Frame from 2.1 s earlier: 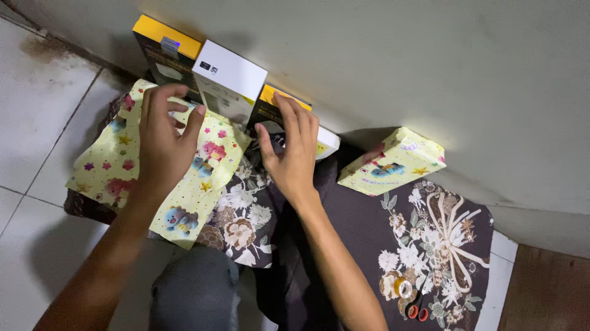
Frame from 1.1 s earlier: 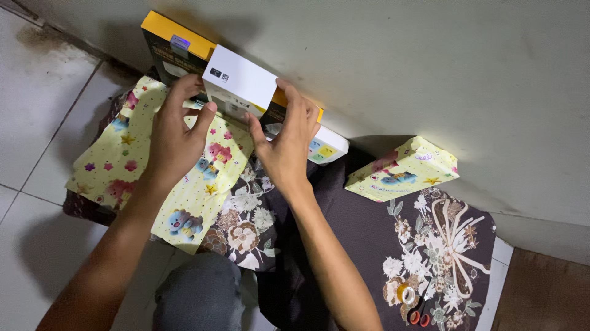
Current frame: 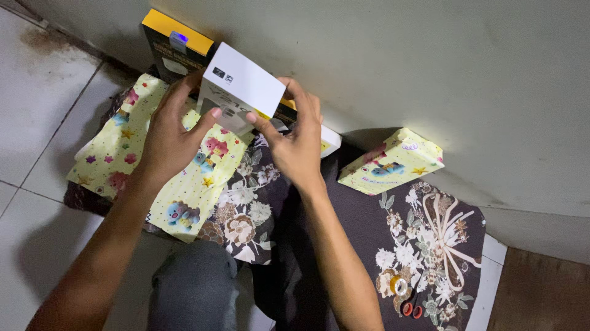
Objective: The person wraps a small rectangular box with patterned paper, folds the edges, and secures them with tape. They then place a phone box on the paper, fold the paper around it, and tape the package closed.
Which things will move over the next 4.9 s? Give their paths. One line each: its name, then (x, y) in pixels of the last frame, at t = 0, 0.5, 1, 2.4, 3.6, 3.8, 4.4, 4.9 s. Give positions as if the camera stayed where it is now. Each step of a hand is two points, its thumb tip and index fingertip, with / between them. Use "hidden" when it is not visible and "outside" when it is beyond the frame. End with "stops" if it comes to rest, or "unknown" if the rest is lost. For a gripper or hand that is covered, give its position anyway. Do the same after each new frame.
white Vivo Y21d phone box: (240, 90) (277, 128) (348, 210) (350, 273) stops
left hand: (219, 111)/(205, 70) (257, 141)/(229, 93) (337, 210)/(324, 183) (345, 276)/(334, 247) (340, 282)/(332, 253) (342, 285)/(333, 255) (345, 286)/(353, 262) (397, 318)/(406, 295)
right hand: (247, 117)/(275, 82) (315, 134)/(328, 104) (415, 206)/(413, 168) (364, 296)/(369, 273) (361, 291)/(370, 272) (365, 294)/(381, 275) (359, 298)/(375, 276) (412, 317)/(420, 304)

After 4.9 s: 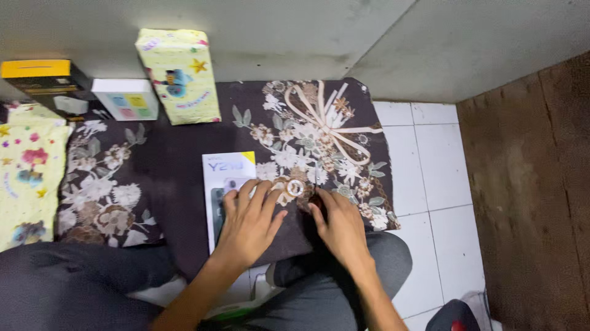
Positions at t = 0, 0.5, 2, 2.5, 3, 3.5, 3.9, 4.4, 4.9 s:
yellow patterned wrapping paper sheet with white back: (26, 182) (26, 182) (26, 182) (26, 182) (26, 182) (14, 195) (41, 186) (9, 149) (103, 143)
small roll of clear yellowish tape: (294, 188) (299, 188) (292, 171) stops
left hand: (284, 215)/(278, 189) (296, 198)/(293, 182) (231, 203)/(223, 181) (8, 217)/(2, 203) (0, 271)/outside outside outside outside outside
right hand: (312, 206)/(320, 191) (314, 195)/(330, 188) (255, 191)/(261, 180) (87, 228)/(80, 209) (86, 226)/(20, 210) (42, 217)/(15, 200) (11, 202)/(18, 139) (101, 155)/(117, 141) (241, 122)/(245, 116)

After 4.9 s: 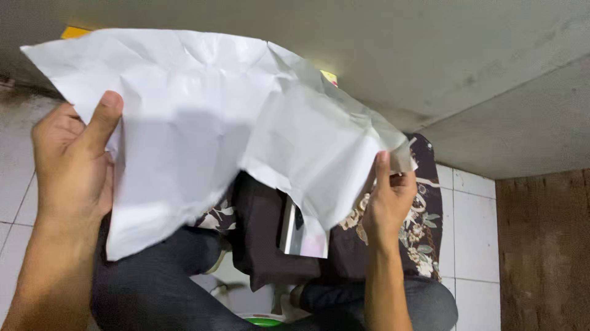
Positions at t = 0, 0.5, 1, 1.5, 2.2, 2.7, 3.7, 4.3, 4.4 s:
white Vivo Y21d phone box: (306, 237) hidden hidden hidden (307, 208) (302, 216) (395, 222) (321, 216) (316, 213)
yellow patterned wrapping paper sheet with white back: (230, 138) (239, 179) (243, 178) (251, 194) (215, 170) (222, 173) (269, 197) stops
left hand: (113, 97)/(124, 100) (163, 140)/(172, 121) (93, 216)/(158, 177) (235, 218)/(223, 206) (163, 214)/(167, 204) (172, 215)/(181, 208) (245, 234)/(252, 253) (254, 240)/(257, 237) (254, 241)/(257, 237)
right hand: (384, 154)/(381, 149) (341, 174)/(336, 167) (340, 169)/(336, 163) (329, 170)/(325, 164) (298, 217)/(327, 198) (298, 222)/(312, 213) (408, 231)/(398, 224) (326, 223)/(344, 203) (319, 217)/(339, 198)

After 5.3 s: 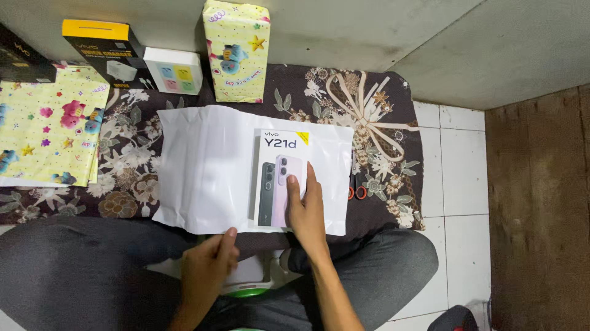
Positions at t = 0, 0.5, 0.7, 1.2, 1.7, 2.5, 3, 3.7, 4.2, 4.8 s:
white Vivo Y21d phone box: (280, 179) (286, 181) (287, 182) (286, 182) (279, 179) (284, 179) (269, 176) (244, 171) (244, 164) hidden
yellow patterned wrapping paper sheet with white back: (244, 172) (244, 172) (244, 172) (250, 176) (233, 173) (246, 172) (248, 173) (229, 172) stops
left hand: (234, 232)/(235, 252) (282, 205)/(259, 174) (282, 204)/(258, 175) (284, 205)/(259, 175) (282, 206)/(259, 175) (302, 224)/(281, 179) (288, 217)/(263, 175) (244, 199)/(234, 177) (248, 208)/(237, 177) (243, 206)/(235, 179)
right hand: (291, 178)/(306, 162) (295, 184)/(310, 170) (328, 189)/(348, 175) (338, 200)/(349, 185) (288, 200)/(299, 184) (335, 196)/(334, 189) (337, 197)/(336, 186) (259, 207)/(254, 187) (260, 208)/(246, 184) (254, 203)/(239, 182)

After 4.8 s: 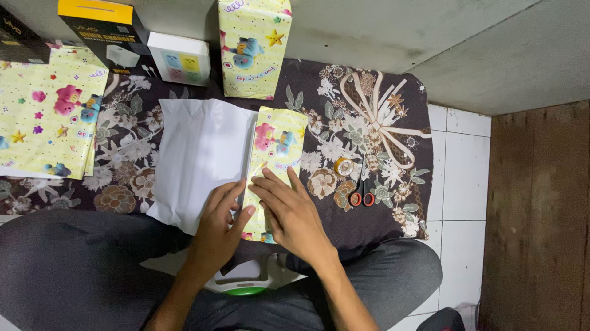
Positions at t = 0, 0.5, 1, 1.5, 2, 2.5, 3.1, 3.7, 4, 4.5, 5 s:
left hand: (252, 209)/(244, 180) (250, 209)/(245, 180) (251, 210)/(244, 183) (251, 210)/(244, 185) (252, 211)/(245, 187) (251, 213)/(245, 190) (252, 213)/(244, 191) (250, 210)/(242, 190) (217, 212)/(197, 201) (199, 226)/(202, 232) (195, 222)/(199, 215)
right hand: (264, 208)/(251, 186) (265, 208)/(250, 187) (254, 182)/(258, 145) (284, 124)/(288, 103) (296, 122)/(300, 123) (315, 125)/(304, 120) (319, 110)/(315, 104) (255, 181)/(255, 154) stops

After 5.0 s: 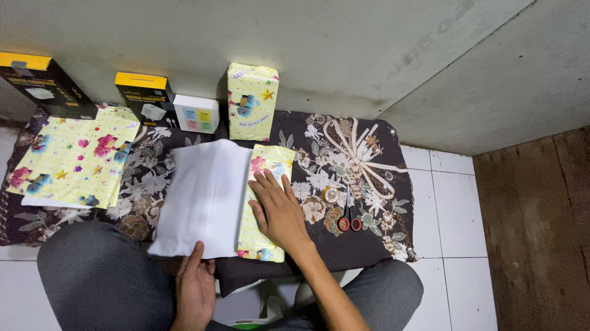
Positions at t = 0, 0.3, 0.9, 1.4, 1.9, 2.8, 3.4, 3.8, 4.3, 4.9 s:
yellow patterned wrapping paper sheet with white back: (226, 200) (216, 205) (234, 196) (257, 200) (263, 200) (224, 201) (264, 203) (278, 201) (268, 201) (274, 205)
left hand: (198, 247)/(201, 242) (206, 245)/(202, 233) (215, 235)/(224, 241) (246, 246)/(251, 216) (232, 256)/(231, 218) (183, 161)/(171, 175) (273, 162)/(261, 167) (299, 170)/(282, 182) (254, 241)/(254, 219) (235, 262)/(228, 253)
right hand: (252, 203)/(252, 182) (251, 203)/(252, 182) (251, 203)/(250, 183) (253, 219)/(253, 190) (261, 203)/(259, 190) (250, 210)/(253, 190) (259, 211)/(260, 193) (299, 194)/(287, 183) (313, 179)/(295, 168) (295, 198)/(291, 200)

